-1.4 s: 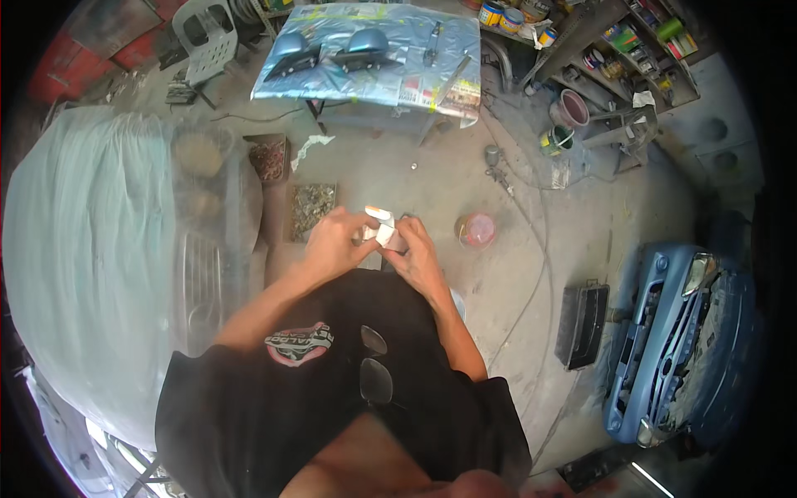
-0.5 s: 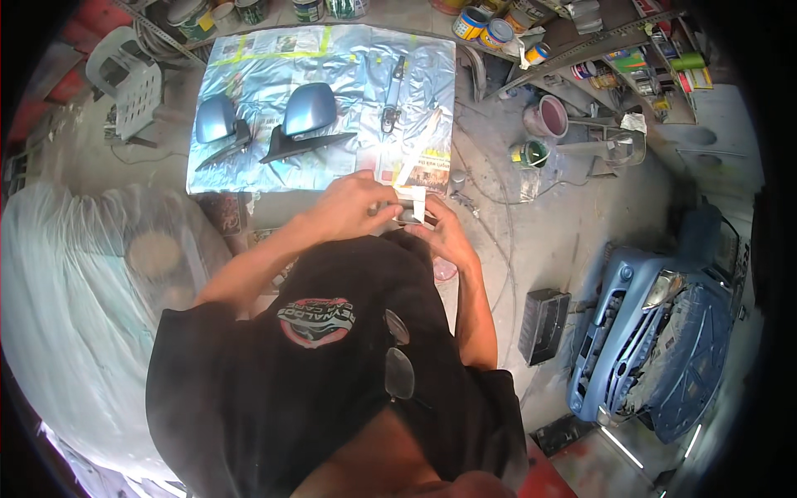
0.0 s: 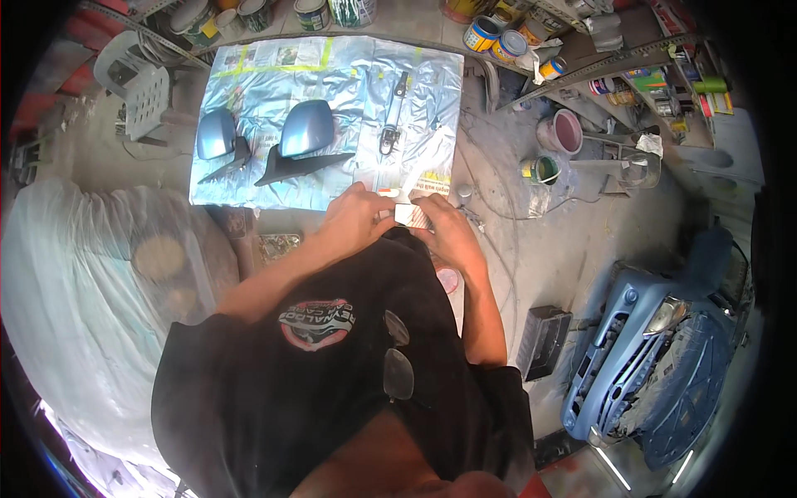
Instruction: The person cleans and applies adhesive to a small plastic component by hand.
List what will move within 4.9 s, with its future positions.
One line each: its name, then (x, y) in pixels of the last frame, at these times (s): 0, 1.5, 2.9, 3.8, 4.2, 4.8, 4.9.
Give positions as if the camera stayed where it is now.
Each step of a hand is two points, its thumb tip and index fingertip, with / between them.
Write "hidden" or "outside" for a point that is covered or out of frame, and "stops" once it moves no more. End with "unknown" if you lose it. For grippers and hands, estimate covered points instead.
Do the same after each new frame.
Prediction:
small white and orange cardboard box: (408, 214) (436, 188) (436, 178) stops
small translucent glue bottle: hidden hidden (407, 202) (391, 256) (401, 256) (394, 238) (389, 237)
small white bottle cap: hidden hidden (401, 187) (394, 257) (402, 260) hidden hidden
left hand: (390, 222)/(392, 211) (368, 178)/(365, 179) (407, 195)/(408, 187) (393, 260)/(384, 248) (400, 265)/(394, 251) (395, 246)/(382, 227) (385, 244)/(388, 228)
right hand: (416, 230)/(417, 205) (426, 194)/(439, 182) (402, 210)/(405, 194) (387, 265)/(390, 243) (404, 272)/(406, 249) (400, 251)/(404, 237) (396, 251)/(400, 237)

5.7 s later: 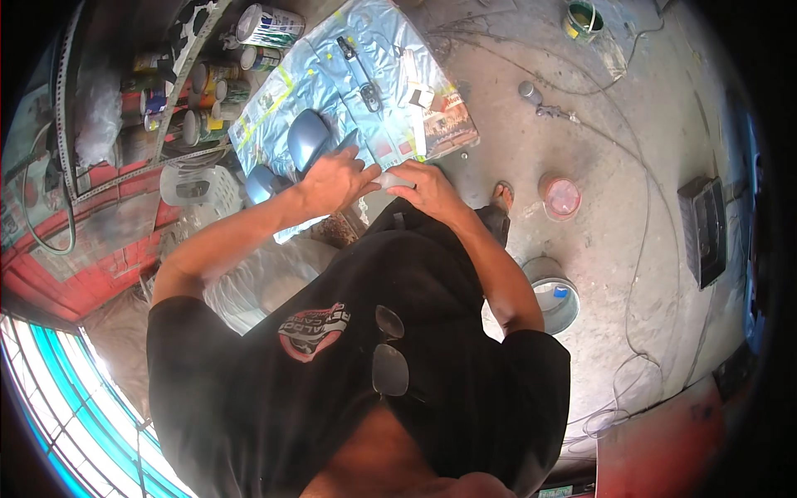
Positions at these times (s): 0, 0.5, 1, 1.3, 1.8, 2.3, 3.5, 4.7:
small translucent glue bottle: (394, 182) (425, 163) (436, 139) (434, 136) (436, 137) (444, 117) stops
clear rectangular plastic lamp housing: hidden hidden hidden hidden hidden (416, 230) (432, 256) (463, 223)
left hand: (373, 187)/(368, 175) (360, 164)/(344, 168) (395, 151)/(380, 150) (401, 153)/(385, 146) (393, 169)/(382, 172) (431, 214)/(428, 218) (446, 243)/(459, 241) (472, 212)/(469, 206)
right hand: (393, 192)/(391, 176) (421, 171)/(420, 155) (439, 149)/(442, 134) (436, 150)/(441, 131) (435, 159)/(451, 133) (451, 265)/(456, 260) (453, 252)/(457, 240) (498, 182)/(496, 183)

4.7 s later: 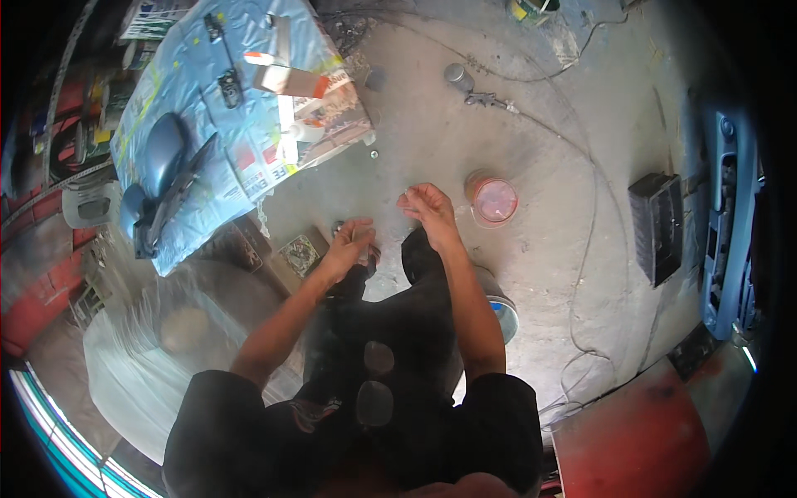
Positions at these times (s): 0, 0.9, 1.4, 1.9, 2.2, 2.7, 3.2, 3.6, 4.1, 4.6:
clear rectangular plastic lamp housing: (364, 247) (377, 157) (398, 171) (390, 173) (390, 182) (372, 164) (358, 173) (356, 183) (369, 176) (369, 179)
small white plastic clip: hidden (385, 143) (404, 160) (394, 161) (394, 171) (371, 151) (356, 157) (353, 170) (373, 163) (373, 166)
thin-framed eyeglasses: (376, 380) (376, 380) (394, 297) (412, 203) (398, 180) (366, 184) (357, 190) (396, 216) (401, 245) (433, 300)
left hand: (374, 232)/(371, 223) (381, 142)/(386, 143) (402, 158)/(407, 163) (390, 160)/(400, 163) (390, 170)/(401, 173) (365, 150)/(379, 153) (349, 155)/(364, 158) (349, 165)/(358, 172) (369, 159)/(373, 166) (369, 161)/(374, 169)
right hand: (408, 192)/(406, 192) (391, 153)/(390, 143) (393, 278)/(376, 269) (427, 207)/(431, 202) (435, 159)/(432, 155) (435, 153)/(438, 149) (429, 161)/(425, 155) (410, 205)/(411, 202) (411, 225)/(408, 222) (430, 275)/(428, 261)

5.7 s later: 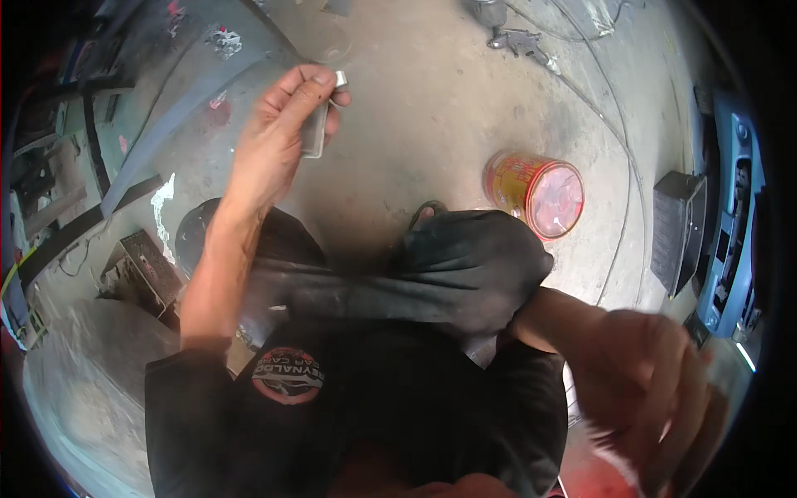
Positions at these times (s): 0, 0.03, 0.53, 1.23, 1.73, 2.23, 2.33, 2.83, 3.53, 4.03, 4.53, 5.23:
clear rectangular plastic lamp housing: (316, 124) (305, 123) (234, 183) (280, 161) (381, 159) (345, 92) (339, 84) (306, 73) (336, 84) (337, 95) (336, 92) (335, 77)
small white plastic clip: (340, 78) (328, 75) (239, 150) (291, 131) (426, 135) (385, 62) (381, 52) (403, 40) (413, 42) (399, 50) (398, 61) (398, 44)
left hand: (322, 78)/(340, 84) (311, 75)/(330, 80) (229, 148)/(241, 147) (284, 127)/(295, 130) (418, 135)/(420, 138) (342, 70)/(358, 44) (339, 64)/(349, 36) (322, 82)/(325, 34) (319, 74)/(354, 38) (312, 64)/(363, 65) (309, 61)/(365, 57) (305, 59)/(353, 62)
right hand: (685, 354)/(713, 257) (694, 341)/(719, 236) (449, 126)/(476, 106) (430, 154)/(448, 128) (430, 151)/(415, 123) (388, 72)/(376, 49) (381, 61)/(370, 40) (417, 49)/(397, 24) (440, 35)/(412, 37) (409, 53)/(400, 39) (407, 54)/(394, 40) (405, 55)/(391, 32)

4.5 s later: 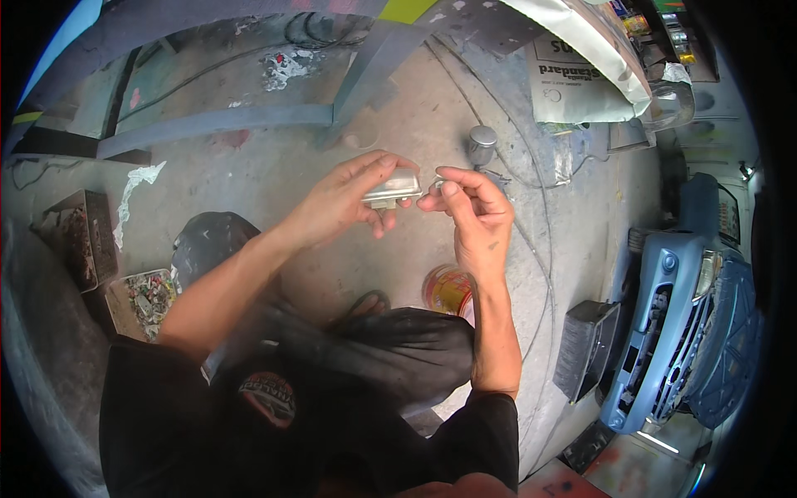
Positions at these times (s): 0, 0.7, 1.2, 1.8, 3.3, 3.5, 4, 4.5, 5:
small white plastic clip: (437, 187) (442, 176) (436, 181) (430, 183) (413, 187) (411, 186) (416, 185) (420, 186) (422, 183)
left hand: (392, 161)/(416, 172) (378, 152)/(401, 169) (386, 145)/(413, 168) (397, 164)/(413, 179) (401, 171)/(411, 177) (396, 169)/(408, 177) (392, 165)/(410, 171) (393, 169)/(414, 163) (397, 174)/(413, 161)
right hand: (446, 186)/(439, 171) (444, 186)/(440, 165) (439, 191)/(434, 169) (433, 196)/(437, 180) (420, 201)/(425, 189) (417, 199)/(421, 187) (425, 198)/(429, 184) (428, 198)/(433, 184) (430, 195)/(436, 181)

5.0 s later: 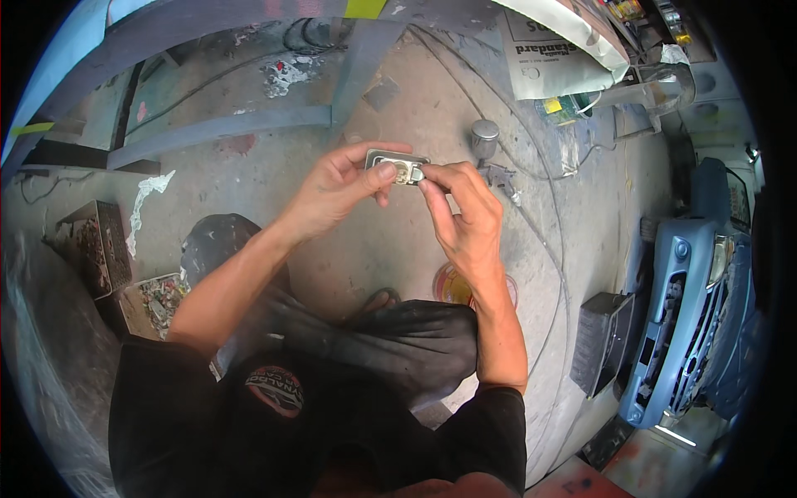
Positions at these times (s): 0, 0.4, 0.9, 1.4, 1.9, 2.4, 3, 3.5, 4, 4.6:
small white plastic clip: (417, 174) (413, 173) (413, 172) (416, 175) (426, 174) (434, 172) (414, 178) stops
left hand: (391, 166)/(408, 154) (382, 150)/(400, 164) (381, 152)/(406, 154) (390, 161)/(409, 154) (385, 150)/(403, 151) (382, 145)/(403, 153) (385, 148)/(405, 160) (390, 157)/(409, 155) (396, 166)/(407, 155) (392, 160)/(403, 156)
right hand: (426, 186)/(430, 171) (420, 180)/(417, 173) (422, 182)/(427, 171) (422, 186)/(426, 173) (435, 178)/(425, 169) (447, 176)/(433, 167) (422, 190)/(428, 179) stops

